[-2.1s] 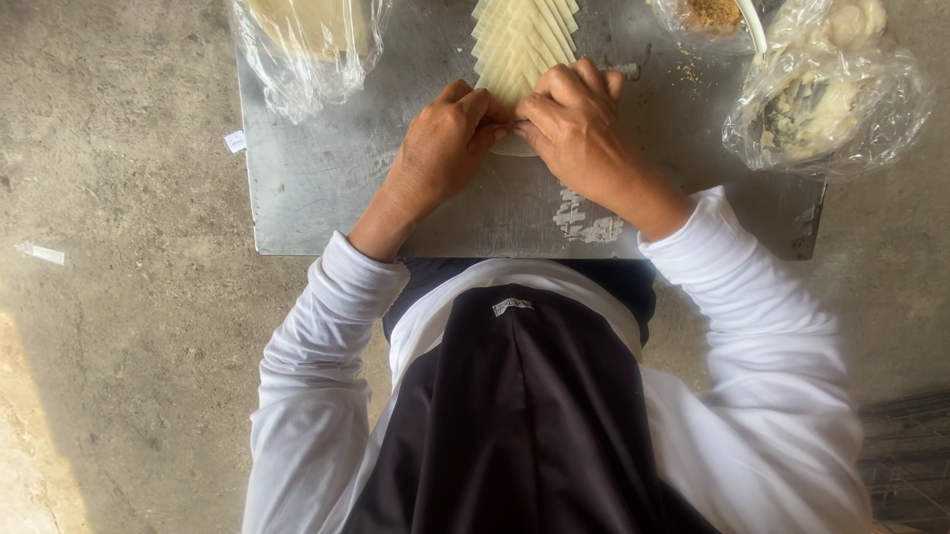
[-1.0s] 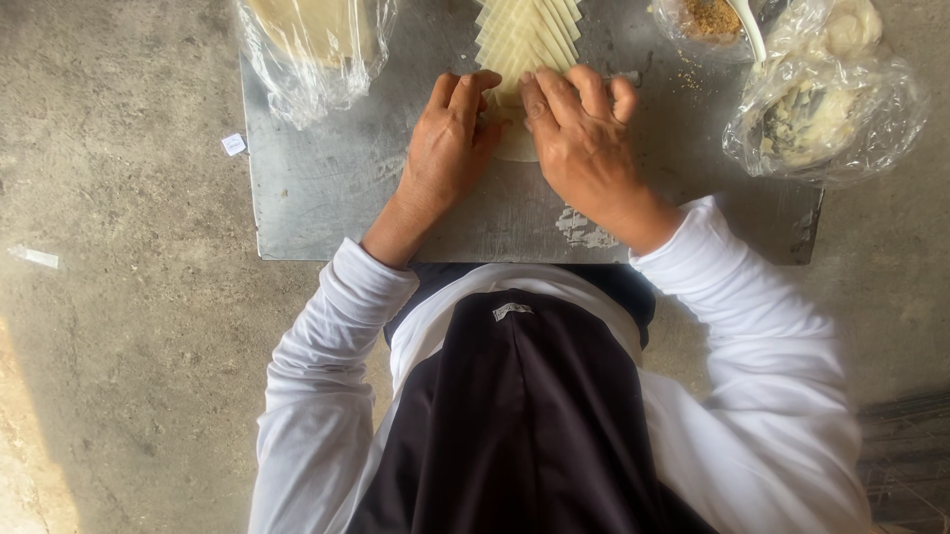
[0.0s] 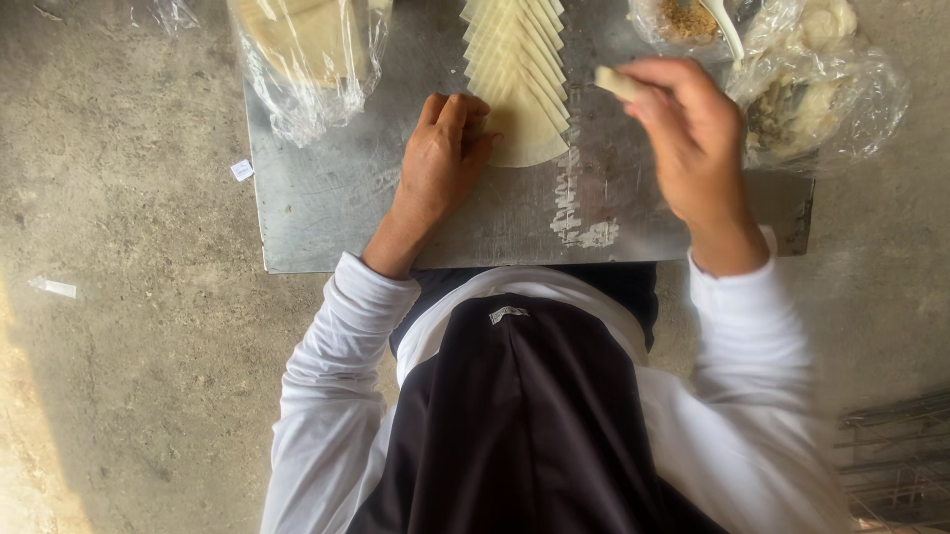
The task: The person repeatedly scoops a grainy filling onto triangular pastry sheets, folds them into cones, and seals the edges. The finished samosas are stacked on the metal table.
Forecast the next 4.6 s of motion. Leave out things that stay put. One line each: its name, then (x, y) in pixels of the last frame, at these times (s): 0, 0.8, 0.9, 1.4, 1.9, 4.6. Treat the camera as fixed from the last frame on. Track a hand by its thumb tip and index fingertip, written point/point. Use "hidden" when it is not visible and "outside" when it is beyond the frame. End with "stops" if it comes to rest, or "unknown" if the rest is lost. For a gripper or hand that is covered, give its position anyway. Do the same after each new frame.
triangular pastry sheet: (524, 133) (524, 133) (524, 133) (524, 133) (535, 93) (525, 164)
left hand: (494, 137)/(479, 106) (481, 145)/(469, 140) (480, 143)/(468, 140) (485, 135)/(462, 107) (478, 133)/(466, 110) (507, 174)/(488, 155)
right hand: (645, 95)/(636, 87) (734, 223)/(738, 221) (765, 216)/(777, 211) (698, 178)/(723, 150) (545, 73)/(547, 75) outside

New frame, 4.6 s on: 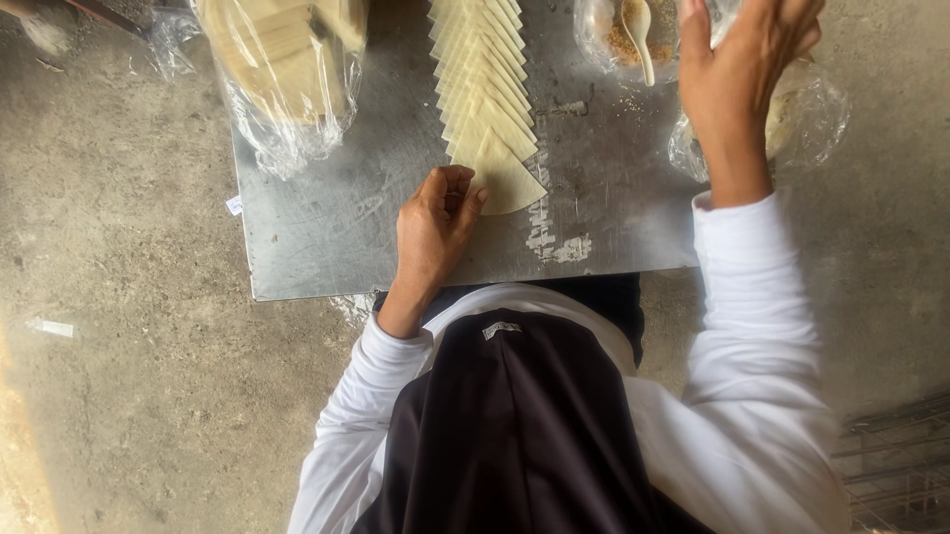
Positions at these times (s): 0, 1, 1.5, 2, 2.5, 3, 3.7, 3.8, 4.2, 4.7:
white plastic spoon: (640, 33) (659, 43) (678, 35) (542, 160) (513, 176) (536, 165) (653, 37) stops
left hand: (484, 191)/(466, 175) (482, 193)/(465, 177) (477, 195)/(463, 179) (472, 194)/(457, 177) (468, 192)/(456, 177) (469, 191)/(459, 182) (473, 192)/(469, 179) (475, 192)/(469, 179) (482, 197)/(479, 183) (484, 204)/(488, 189)
right hand: (699, 21)/outside (695, 64)/(687, 63) (723, 50)/(714, 44) (593, 158)/(585, 158) (549, 193)/(548, 181) (581, 175)/(585, 168) (584, 168)/(579, 144) (549, 194)/(541, 174) (538, 187)/(528, 176) (510, 193)/(502, 176)

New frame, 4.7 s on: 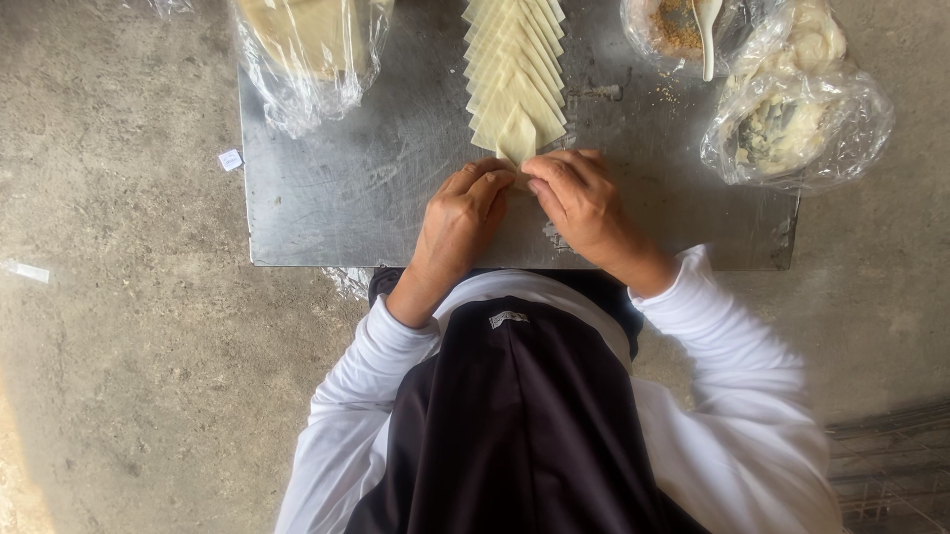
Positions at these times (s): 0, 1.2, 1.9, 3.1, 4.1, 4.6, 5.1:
triangular pastry sheet: (517, 156) (520, 161) (520, 177) (518, 168) (521, 159) (520, 153) (522, 179)
left hand: (502, 191)/(509, 175) (513, 199)/(513, 174) (509, 179)/(504, 169) (512, 172)/(503, 166) (512, 163)/(505, 154) (512, 158)/(508, 147) (509, 185)/(505, 175)
right hand: (532, 182)/(527, 164) (530, 187)/(523, 176) (530, 184)/(531, 173) (519, 191)/(524, 176) (532, 172)/(535, 160) (529, 162)/(532, 148) (535, 192)/(533, 173)

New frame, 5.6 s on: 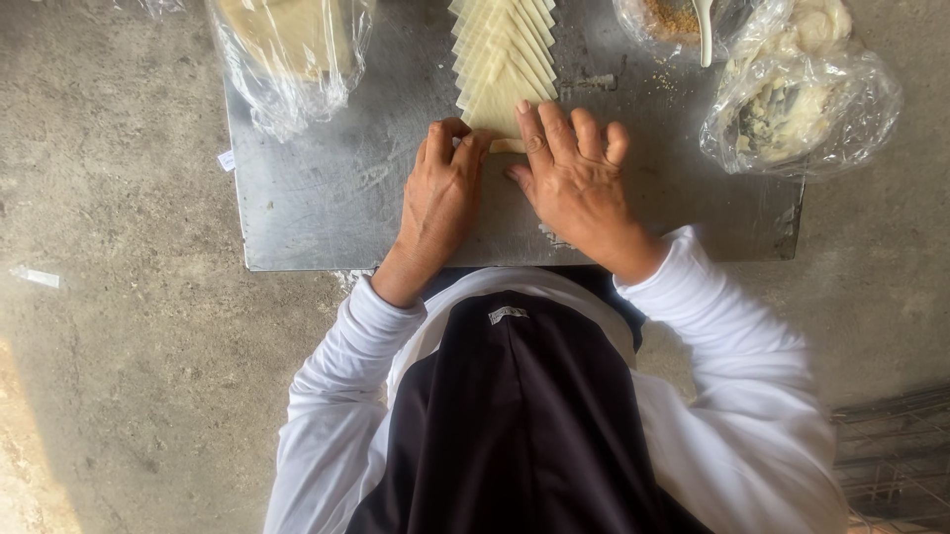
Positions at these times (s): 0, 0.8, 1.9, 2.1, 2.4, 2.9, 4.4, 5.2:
white plastic spoon: (704, 19) (704, 19) (704, 19) (704, 19) (704, 19) (704, 19) (678, 25) (558, 164)
triangular pastry sheet: (506, 145) (946, 196) hidden hidden hidden hidden hidden hidden
triangular pastry sheet: (505, 110) (505, 110) (522, 113) (502, 112) (546, 56) (528, 137) (535, 165) (531, 165)
left hand: (482, 154)/(486, 132) (475, 143)/(463, 124) (492, 113)/(470, 75) (492, 113)/(473, 81) (476, 110)/(466, 84) (492, 152)/(486, 127) (503, 176)/(494, 166) (497, 178)/(485, 168)
right hand: (510, 172)/(523, 106) (929, 196)/(921, 187) (597, 181)/(624, 140) (498, 142)/(509, 106) (569, 37)/(567, 42) (526, 166)/(522, 150) (711, 36)/(707, 35) (592, 169)/(592, 164)

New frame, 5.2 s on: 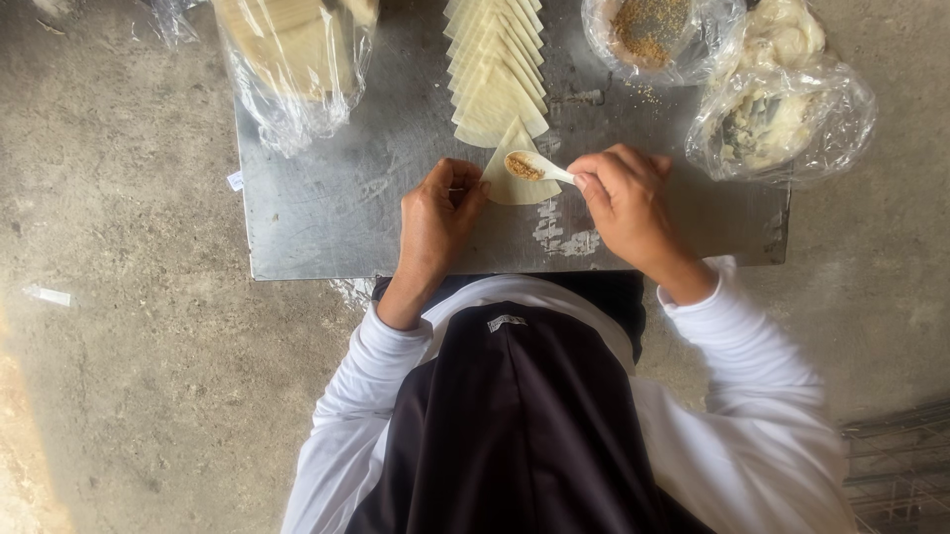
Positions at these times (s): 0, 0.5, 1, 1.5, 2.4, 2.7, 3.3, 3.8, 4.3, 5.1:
white plastic spoon: (540, 168) (531, 174) (680, 62) (671, 27) stops
left hand: (485, 184)/(475, 175) (487, 184)/(480, 175) (489, 186)/(485, 174) (494, 188)/(491, 172) (503, 189)/(505, 175) (501, 196)/(509, 176) (513, 211)/(510, 177) (511, 198)/(511, 177) (510, 186)/(498, 173) (501, 184)/(497, 177)
right hand: (575, 174)/(575, 170) (564, 187)/(564, 183) (726, 95)/(717, 91) (570, 189)/(572, 165) (525, 191)/(523, 173) (527, 206)/(522, 184) (528, 195)/(523, 177) (531, 189)/(523, 180) (532, 183)/(528, 171) (520, 198)/(522, 184)

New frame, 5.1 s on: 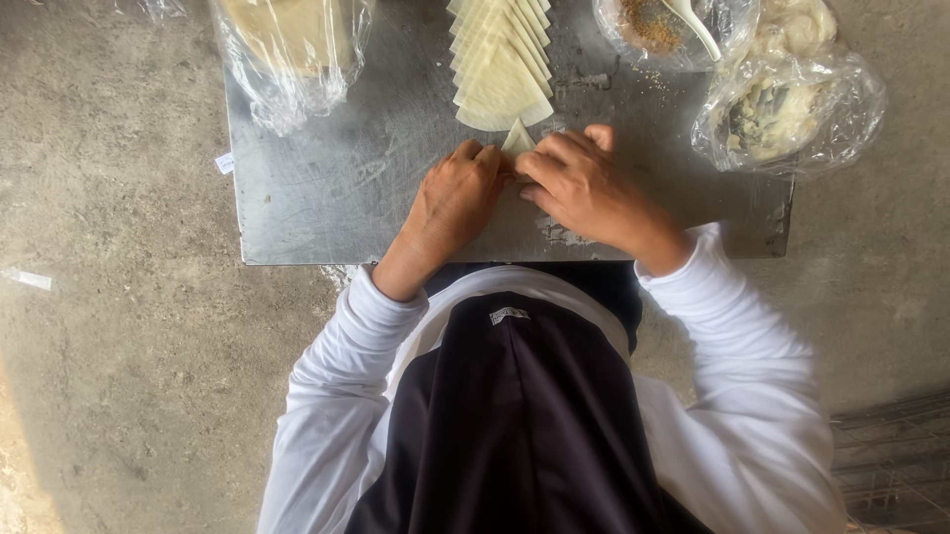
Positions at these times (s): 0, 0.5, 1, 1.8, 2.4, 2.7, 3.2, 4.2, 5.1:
triangular pastry sheet: (515, 153) (517, 152) (514, 155) (517, 148) (515, 173) (517, 164) (710, 166) hidden hidden
left hand: (503, 175)/(498, 167) (506, 168)/(496, 160) (505, 164)/(497, 156) (507, 161)/(500, 145) (498, 182)/(504, 158) (500, 174)/(503, 152) (494, 165)/(486, 132) (471, 124)/(453, 120) (454, 118)/(453, 100)
right hand: (523, 191)/(525, 176) (521, 181)/(519, 163) (522, 175)/(523, 160) (530, 160)/(527, 138) (532, 198)/(532, 156) (522, 186)/(528, 129) (719, 179)/(731, 168) (826, 236)/(829, 223) (503, 128)/(503, 114)

